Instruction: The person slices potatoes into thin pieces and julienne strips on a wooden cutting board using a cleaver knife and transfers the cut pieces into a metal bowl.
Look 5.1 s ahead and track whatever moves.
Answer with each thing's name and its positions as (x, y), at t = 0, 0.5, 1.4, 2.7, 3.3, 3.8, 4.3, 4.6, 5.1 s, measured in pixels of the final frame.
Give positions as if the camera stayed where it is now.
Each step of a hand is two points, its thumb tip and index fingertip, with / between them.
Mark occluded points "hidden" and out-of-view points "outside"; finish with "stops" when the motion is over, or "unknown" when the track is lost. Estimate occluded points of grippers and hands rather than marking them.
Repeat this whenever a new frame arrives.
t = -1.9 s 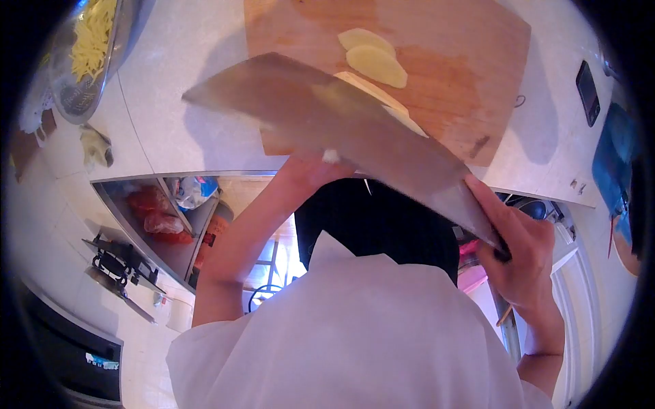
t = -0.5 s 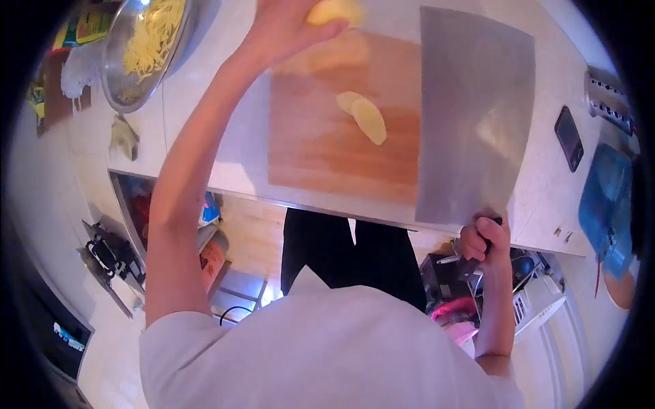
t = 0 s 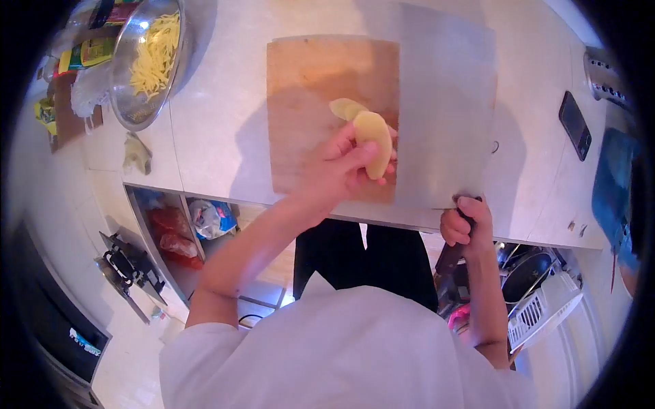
steel cleaver: (446, 112) (491, 136) (480, 143) (473, 209) (404, 156) (371, 162) (372, 158) (355, 145) (357, 156)
long oval potato slice: (374, 143) (367, 128) (376, 149) (369, 146) (371, 140) (379, 141) (380, 141) (377, 139) (382, 146)
left hand: (377, 144)/(387, 129) (354, 128)/(364, 106) (364, 162)/(379, 142) (343, 157)/(354, 138) (342, 170)/(359, 156) (342, 171)/(349, 161) stops
right hand: (459, 197)/(460, 208) (489, 222)/(489, 230) (483, 239)/(482, 240) (495, 277)/(499, 261) (459, 246)/(451, 210) (444, 252)/(431, 205) (442, 255)/(431, 206) (424, 235)/(412, 187) (431, 247)/(420, 195)

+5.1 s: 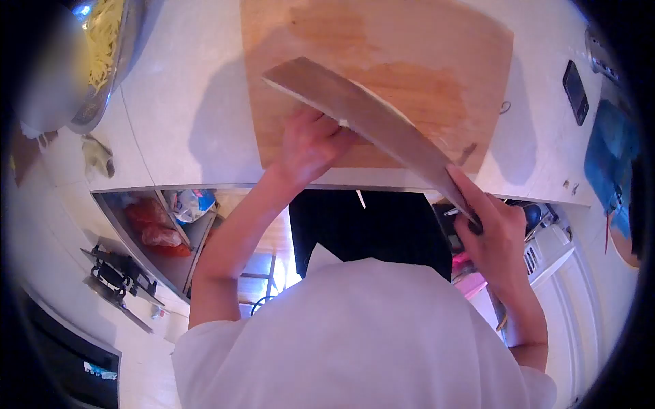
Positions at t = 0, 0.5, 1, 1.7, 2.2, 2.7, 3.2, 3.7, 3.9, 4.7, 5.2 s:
steel cleaver: (368, 118) (366, 113) (355, 105) (361, 108) (354, 102) (359, 78) (351, 78) (333, 94) (357, 85) (352, 95) (110, 150)
long oval potato slice: (380, 102) (375, 100) (375, 106) (375, 106) (371, 105) (367, 108) (365, 108) (362, 108) (361, 108) hidden hidden
left hand: (346, 133)/(356, 123) (345, 133)/(355, 122) (350, 135)/(361, 126) (342, 131)/(359, 118) (343, 133)/(359, 121) (341, 128)/(360, 117) (341, 130)/(353, 123) (339, 130)/(351, 124) (341, 129)/(354, 121) (339, 131)/(353, 123) (182, 350)/(148, 347)
right hand: (459, 220)/(452, 166) (458, 217)/(450, 165) (451, 210)/(442, 156) (449, 212)/(442, 160) (446, 206)/(436, 156) (442, 177)/(428, 131) (426, 163)/(408, 124) (422, 177)/(407, 134) (436, 178)/(420, 136) (434, 192)/(425, 158) (303, 119)/(169, 75)

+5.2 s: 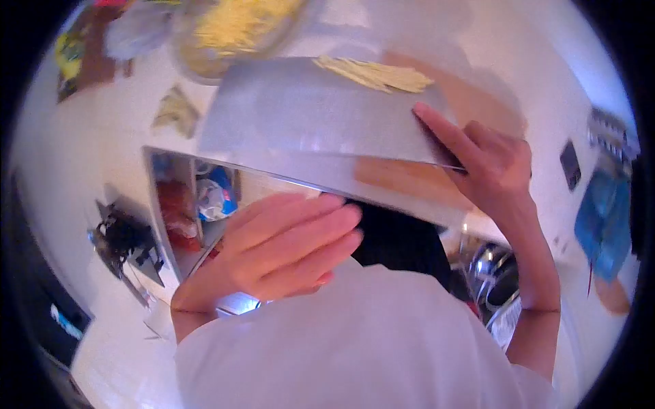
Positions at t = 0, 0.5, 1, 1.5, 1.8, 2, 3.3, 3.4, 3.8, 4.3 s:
steel cleaver: (322, 110) (249, 135) (457, 179) (442, 191) (443, 192) (468, 214) (510, 167) (512, 174) (508, 193) (509, 198)
bunch of julienned potato strips: (377, 75) (236, 4) hidden hidden hidden hidden hidden hidden hidden hidden
small bunch of potato strips: hidden hidden (422, 147) (422, 147) (422, 147) (422, 147) (400, 94) hidden hidden hidden
left hand: (338, 260)/(356, 230) (197, 12)/outside (405, 172)/(418, 167) (408, 171)/(417, 166) (408, 169)/(417, 163) (407, 162)/(414, 153) (404, 102)/(405, 95) (405, 108)/(406, 100) (316, 92)/(319, 71) (336, 89)/(334, 82)
right hand: (448, 149)/(426, 111) (366, 116)/(320, 105) (472, 255)/(474, 232) (470, 257)/(474, 229) (469, 261)/(475, 234) (482, 273)/(482, 261) (493, 235)/(490, 240) (493, 240)/(490, 243) (494, 251)/(491, 259) (495, 254)/(492, 259)

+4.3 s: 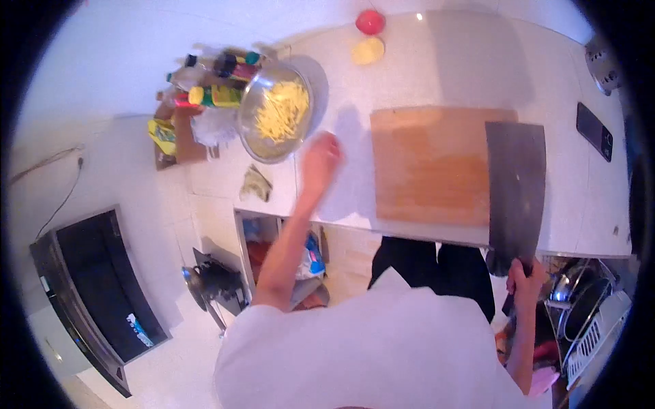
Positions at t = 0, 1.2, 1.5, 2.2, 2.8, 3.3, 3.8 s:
steel cleaver: (515, 194) (464, 175) (440, 187) (485, 163) (490, 166) (428, 207) (424, 202)
peeled potato: (367, 51) (428, 187) (424, 189) (423, 189) (423, 189) (426, 183) (430, 182)
left hand: (335, 151)/(333, 147) (416, 200)/(433, 177) (414, 201)/(427, 187) (452, 222)/(461, 211) (263, 113)/(260, 108) (414, 211)/(416, 202) (411, 208)/(416, 198)
right hand: (514, 259)/(514, 265) (502, 229)/(500, 209) (488, 242)/(479, 207) (515, 251)/(513, 219) (517, 238)/(521, 218) (496, 261)/(484, 218) (499, 251)/(483, 213)

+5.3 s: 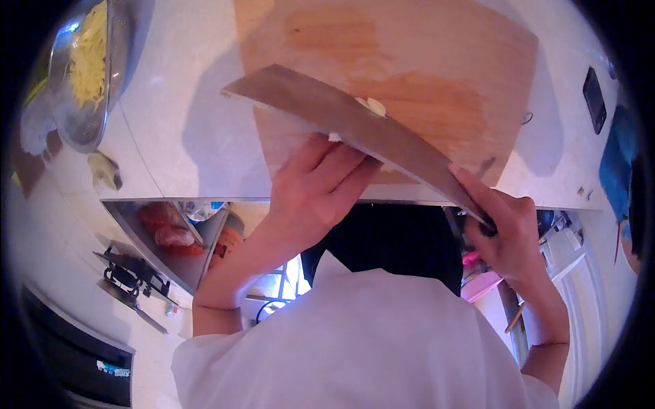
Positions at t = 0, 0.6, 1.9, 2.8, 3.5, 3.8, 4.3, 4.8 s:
steel cleaver: (353, 123) (363, 163) (356, 113) (349, 117) (348, 160) (339, 118) (344, 167) (330, 123)
peeled potato: hidden (365, 116) (364, 139) (365, 140) (368, 122) (365, 142) (351, 117) (362, 141)
left hand: (350, 177)/(370, 159) (335, 185)/(350, 171) (352, 175)/(373, 161) (352, 174)/(373, 156) (339, 186)/(354, 167) (353, 174)/(370, 160) (347, 174)/(347, 159) (352, 179)/(368, 165)
right hand: (468, 228)/(458, 165) (490, 263)/(484, 203) (466, 225)/(454, 163) (459, 216)/(445, 159) (483, 266)/(476, 206) (458, 218)/(442, 157) (494, 273)/(478, 217) (462, 219)/(438, 167)

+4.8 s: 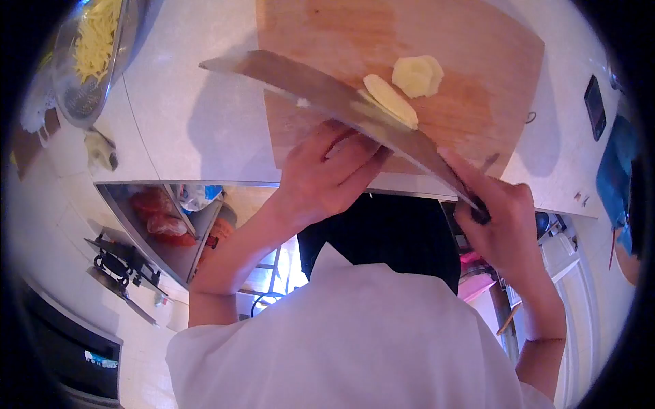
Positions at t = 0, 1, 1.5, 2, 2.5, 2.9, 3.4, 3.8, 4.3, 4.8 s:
steel cleaver: (343, 104) (346, 150) (340, 101) (343, 156) (335, 123) (336, 90) (345, 158) (341, 153) (333, 94) (331, 158)
peeled potato: (374, 125) (360, 104) (372, 128) (359, 103) (359, 101) (371, 123) (357, 104) (358, 103) (370, 125) (357, 105)
left hand: (362, 162)/(380, 147) (359, 166)/(362, 146) (366, 161)/(379, 149) (355, 167)/(360, 156) (356, 175)/(365, 166) (364, 160)/(377, 149) (355, 167)/(360, 155) (355, 171)/(361, 161) (363, 161)/(378, 152) (355, 167)/(358, 156)
right hand: (470, 207)/(449, 153) (497, 260)/(482, 202) (465, 198)/(441, 142) (488, 266)/(483, 203) (483, 233)/(457, 170) (470, 219)/(451, 151) (490, 266)/(479, 206) (490, 265)/(478, 201) (453, 202)/(437, 136) (482, 265)/(475, 204)

